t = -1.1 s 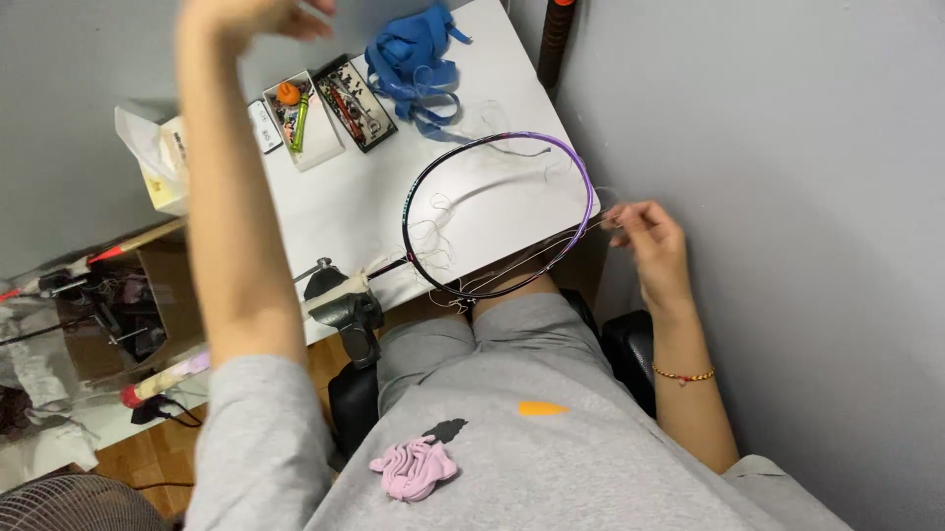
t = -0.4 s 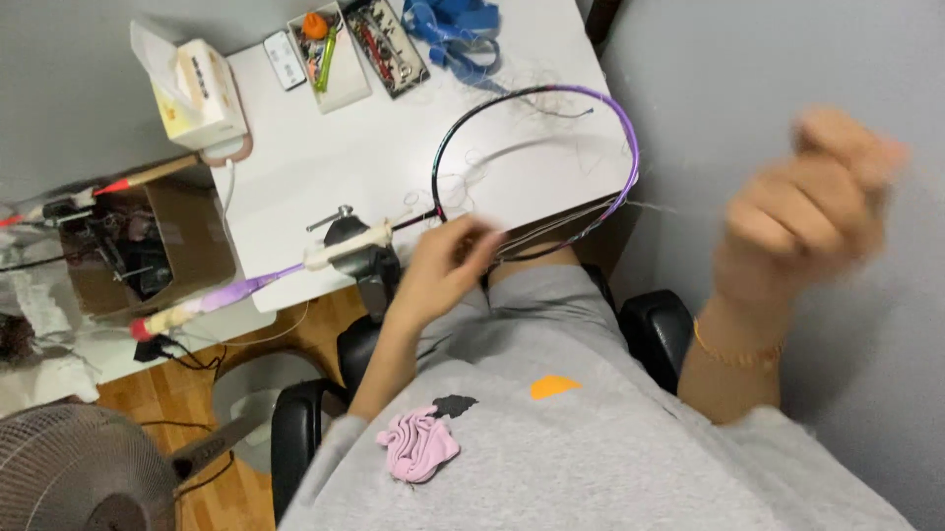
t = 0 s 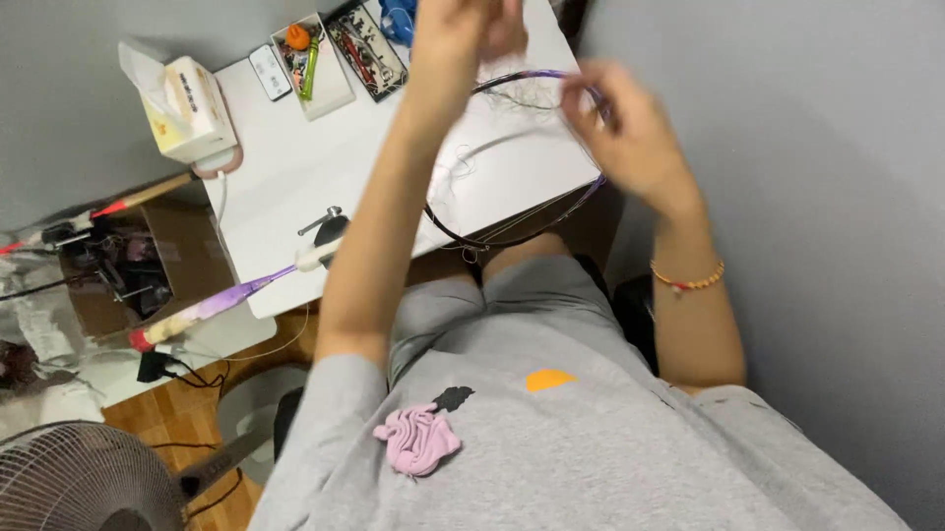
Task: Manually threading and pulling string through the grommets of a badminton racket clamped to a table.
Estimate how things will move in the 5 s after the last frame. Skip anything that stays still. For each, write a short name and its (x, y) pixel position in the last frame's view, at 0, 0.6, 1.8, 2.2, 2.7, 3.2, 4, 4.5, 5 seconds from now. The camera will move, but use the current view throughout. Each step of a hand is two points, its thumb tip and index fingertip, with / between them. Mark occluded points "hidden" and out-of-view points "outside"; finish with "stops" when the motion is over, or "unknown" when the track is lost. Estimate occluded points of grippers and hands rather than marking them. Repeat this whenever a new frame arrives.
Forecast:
thin white racket string: (529, 217) (539, 216) (541, 205) (529, 215) (518, 215) (510, 214) (514, 220) (511, 217) (526, 213)
left hand: (501, 3)/(525, 31) (449, 266)/(435, 265) (387, 290)/(402, 296) (194, 259)/(223, 255) (544, 142)/(555, 89) outside/(326, 9) (450, 21)/(454, 55) outside/(274, 24) (111, 1)/(131, 15)
right hand: (571, 104)/(568, 93) (624, 144)/(614, 165) (615, 136)/(610, 162) (724, 42)/(700, 58) unknown

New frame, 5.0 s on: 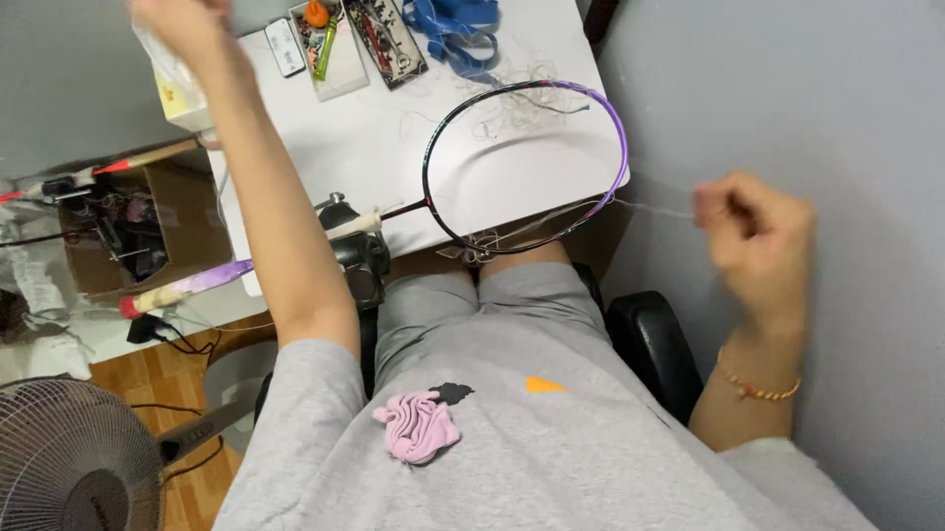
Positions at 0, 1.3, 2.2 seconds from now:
thin white racket string: (549, 220) (651, 144) (567, 245)
left hand: outside outside/(287, 18) (399, 37)/(414, 32)

